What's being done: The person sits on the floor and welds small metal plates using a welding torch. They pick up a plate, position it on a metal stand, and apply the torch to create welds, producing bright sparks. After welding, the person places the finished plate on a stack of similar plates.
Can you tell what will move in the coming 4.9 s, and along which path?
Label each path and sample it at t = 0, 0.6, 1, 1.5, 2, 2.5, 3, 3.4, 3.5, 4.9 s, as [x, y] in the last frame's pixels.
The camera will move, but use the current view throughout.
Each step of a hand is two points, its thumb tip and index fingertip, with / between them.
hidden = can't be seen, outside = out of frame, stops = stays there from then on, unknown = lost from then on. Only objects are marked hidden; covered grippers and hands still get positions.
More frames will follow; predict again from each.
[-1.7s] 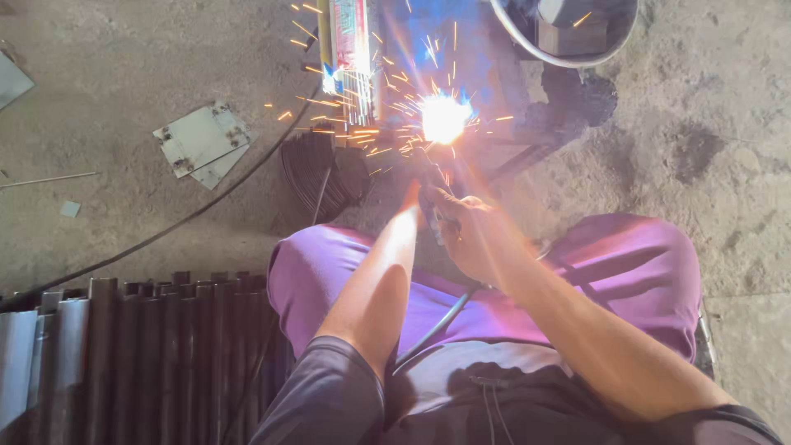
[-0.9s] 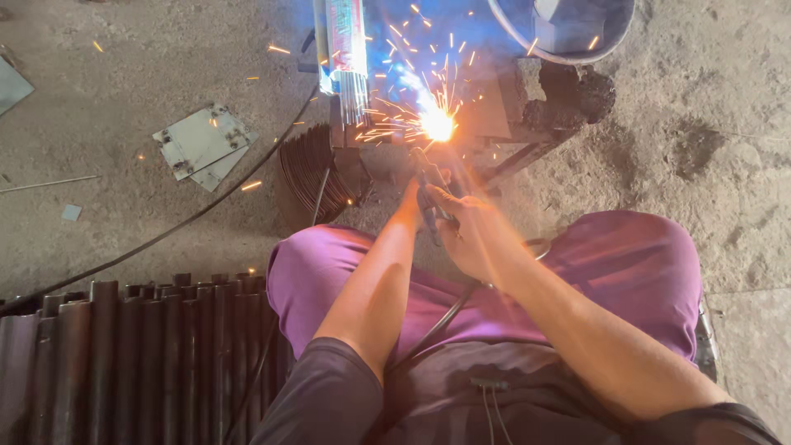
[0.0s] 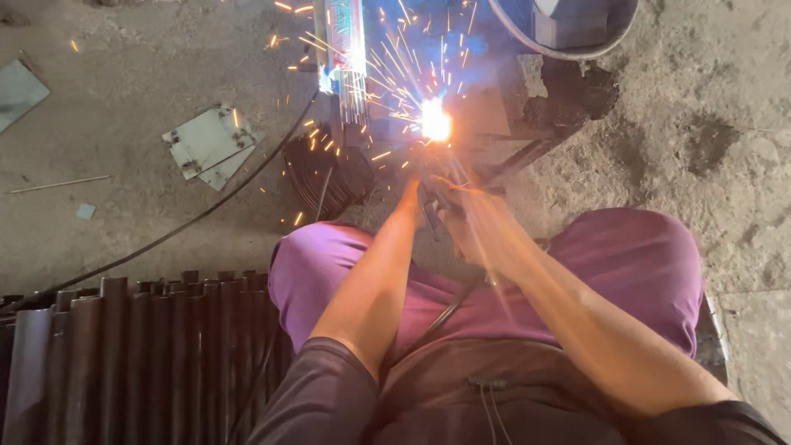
black welding electrode holder: [434, 198] [577, 169] [539, 181] [538, 180] [537, 182] [531, 183] [531, 187] [527, 187] stops
short welding rod stub: hidden [536, 102] [500, 132] [506, 128] hidden hidden hidden hidden hidden [492, 150]
left hand: [431, 170]/[443, 174] [456, 180]/[437, 196] [446, 181]/[426, 197] [448, 181]/[424, 197] [442, 180]/[420, 194] [443, 179]/[418, 190] [435, 183]/[409, 198] stops
right hand: [444, 216]/[439, 175] [600, 182]/[582, 157] [527, 208]/[546, 174] [528, 204]/[546, 171] [528, 202]/[538, 179] [519, 207]/[532, 180] [513, 212]/[540, 174] [510, 211]/[531, 173] stops

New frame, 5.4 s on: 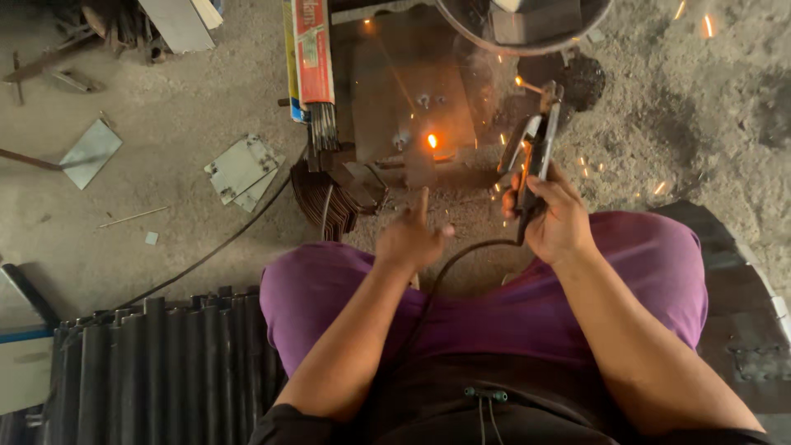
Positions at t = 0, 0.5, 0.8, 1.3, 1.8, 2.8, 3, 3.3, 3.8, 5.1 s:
black welding electrode holder: [535, 155] [388, 187] [388, 177] [393, 174] [398, 176] [400, 164] [399, 166] [397, 167] [389, 167] [406, 193]
short welding rod stub: [531, 87] [374, 136] [380, 131] hidden hidden hidden hidden hidden hidden hidden
left hand: [451, 228]/[422, 190] [457, 249]/[446, 231] [455, 252]/[450, 236] [459, 250]/[461, 245] [458, 250]/[457, 239] [463, 247]/[459, 241] [465, 249]/[454, 236] [456, 247]/[451, 239] [446, 257]/[445, 240] [441, 260]/[444, 251]
right hand: [524, 181]/[522, 152] [405, 224]/[386, 195] [399, 205]/[387, 178] [407, 194]/[392, 169] [407, 189]/[394, 165] [411, 185]/[398, 162] [411, 186]/[397, 162] [410, 186]/[394, 164] [408, 197]/[391, 175] [412, 201]/[405, 182]

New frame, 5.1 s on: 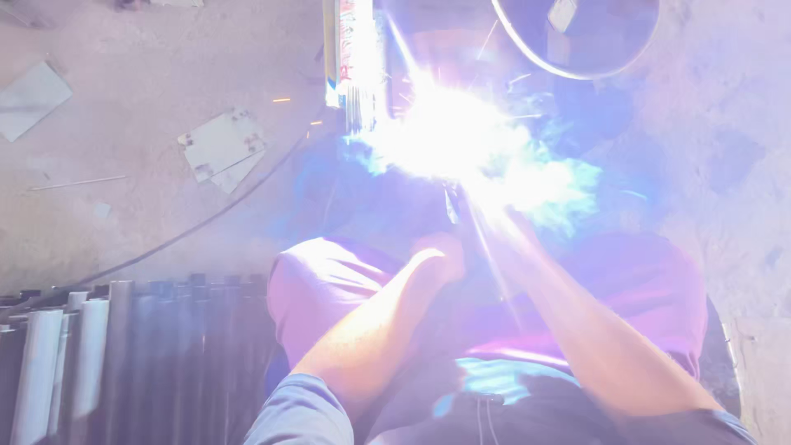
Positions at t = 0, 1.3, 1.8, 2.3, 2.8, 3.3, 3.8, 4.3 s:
black welding electrode holder: [455, 195] [458, 195] [533, 151] [499, 173] [499, 177] [498, 181] stops
left hand: [452, 265]/[451, 256] [446, 262]/[447, 241] [450, 262]/[458, 202] [455, 257]/[443, 193] [454, 253]/[441, 191] [435, 256]/[430, 214] [427, 259]/[414, 249] [426, 259]/[414, 246]
right hand: [463, 205]/[453, 184] [463, 204]/[452, 182] [539, 173]/[524, 157] [481, 202]/[508, 164] [482, 197]/[505, 163] [483, 200]/[504, 166] [479, 203]/[498, 168] [477, 205]/[501, 167]

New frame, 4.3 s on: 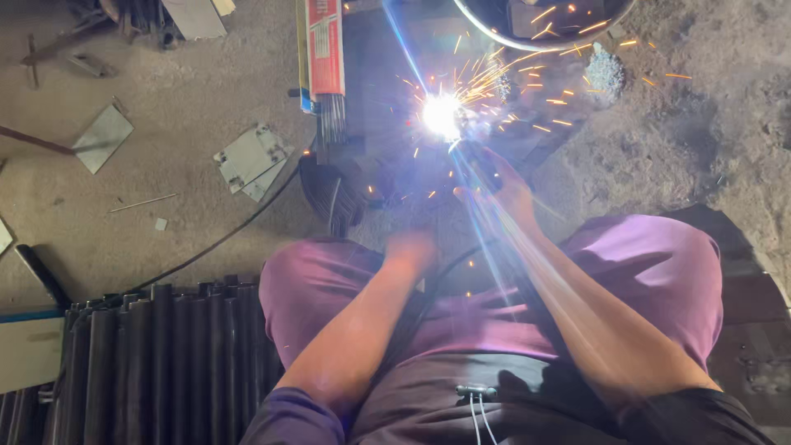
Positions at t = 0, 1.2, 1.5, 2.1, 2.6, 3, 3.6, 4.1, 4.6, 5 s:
black welding electrode holder: [477, 167] [467, 168] [507, 118] [490, 124] [468, 111] [464, 118] stops
rusty metal plate with bracket: [423, 96] [423, 96] [402, 97] [419, 92] [424, 95] [423, 91] [432, 87] stops
left hand: [437, 252]/[427, 241] [417, 193]/[429, 192] [403, 179]/[429, 184] [366, 155]/[385, 173] [353, 147]/[365, 156] [357, 162]/[362, 157] [358, 164]/[357, 177] [360, 158]/[356, 161] [358, 161]/[358, 161] [358, 157]/[360, 153]
right hand: [463, 195]/[487, 151] [452, 197]/[479, 147] [504, 152]/[509, 133] [486, 151]/[504, 113] [464, 139]/[478, 109] [452, 133]/[465, 105] [461, 136]/[474, 107] [461, 139]/[474, 109] stops

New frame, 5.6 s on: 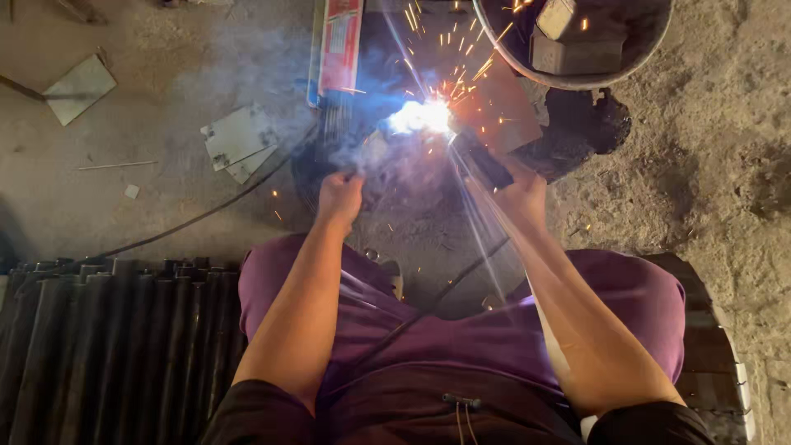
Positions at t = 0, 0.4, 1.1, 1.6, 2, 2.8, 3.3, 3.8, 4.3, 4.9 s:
black welding electrode holder: [480, 159] [597, 132] [773, 208] [645, 212] [561, 230] [561, 223] [549, 236] [715, 279] [681, 343] [654, 309]
rusty metal plate with bracket: [457, 119] [459, 132] [459, 132] [459, 132] [459, 132] [459, 132] [459, 132] [459, 132] [457, 128] [489, 139]
long welding rod: hidden hidden [328, 157] [241, 251] [434, 225] [424, 241] [448, 157] [572, 205] [684, 248] [629, 235]
left hand: [362, 171]/[363, 183] [328, 143]/[329, 147] [321, 205]/[311, 208] [126, 259]/[126, 233] [455, 262]/[456, 254] [476, 266]/[485, 256] [391, 190]/[388, 198] [375, 176]/[370, 178] [372, 161]/[382, 179] [436, 139]/[443, 158]
right hand: [471, 182]/[487, 154] [630, 138]/[577, 131] [727, 227]/[754, 236] [629, 232]/[647, 200] [553, 259]/[575, 230] [553, 254]/[575, 226] [575, 257]/[550, 244] [776, 284]/[735, 267] [703, 349]/[665, 355] [706, 274]/[704, 276]

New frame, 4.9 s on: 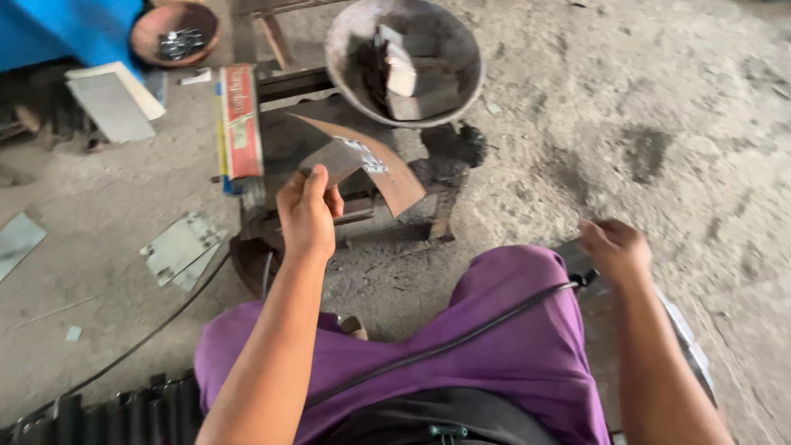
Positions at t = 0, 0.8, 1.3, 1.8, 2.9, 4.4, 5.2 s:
rusty metal plate with bracket: [368, 161] [673, 244] outside [707, 399] hidden hidden hidden
long welding rod: [547, 222] [487, 224] [487, 224] [487, 224] hidden hidden hidden
plain rusty metal plate: hidden hidden hidden hidden [265, 289] [280, 290] [285, 293]
left hand: [318, 167]/[331, 182] [491, 133]/[499, 174] [469, 157]/[469, 181] [392, 162]/[398, 176] [274, 305]/[274, 313] [296, 296]/[275, 307] [276, 305]/[257, 322]
right hand: [587, 227]/[591, 231] [760, 297]/[728, 292] outside/[785, 414] [624, 379]/[612, 381] [377, 228]/[372, 226] [407, 227]/[403, 225] [404, 226]/[400, 226]

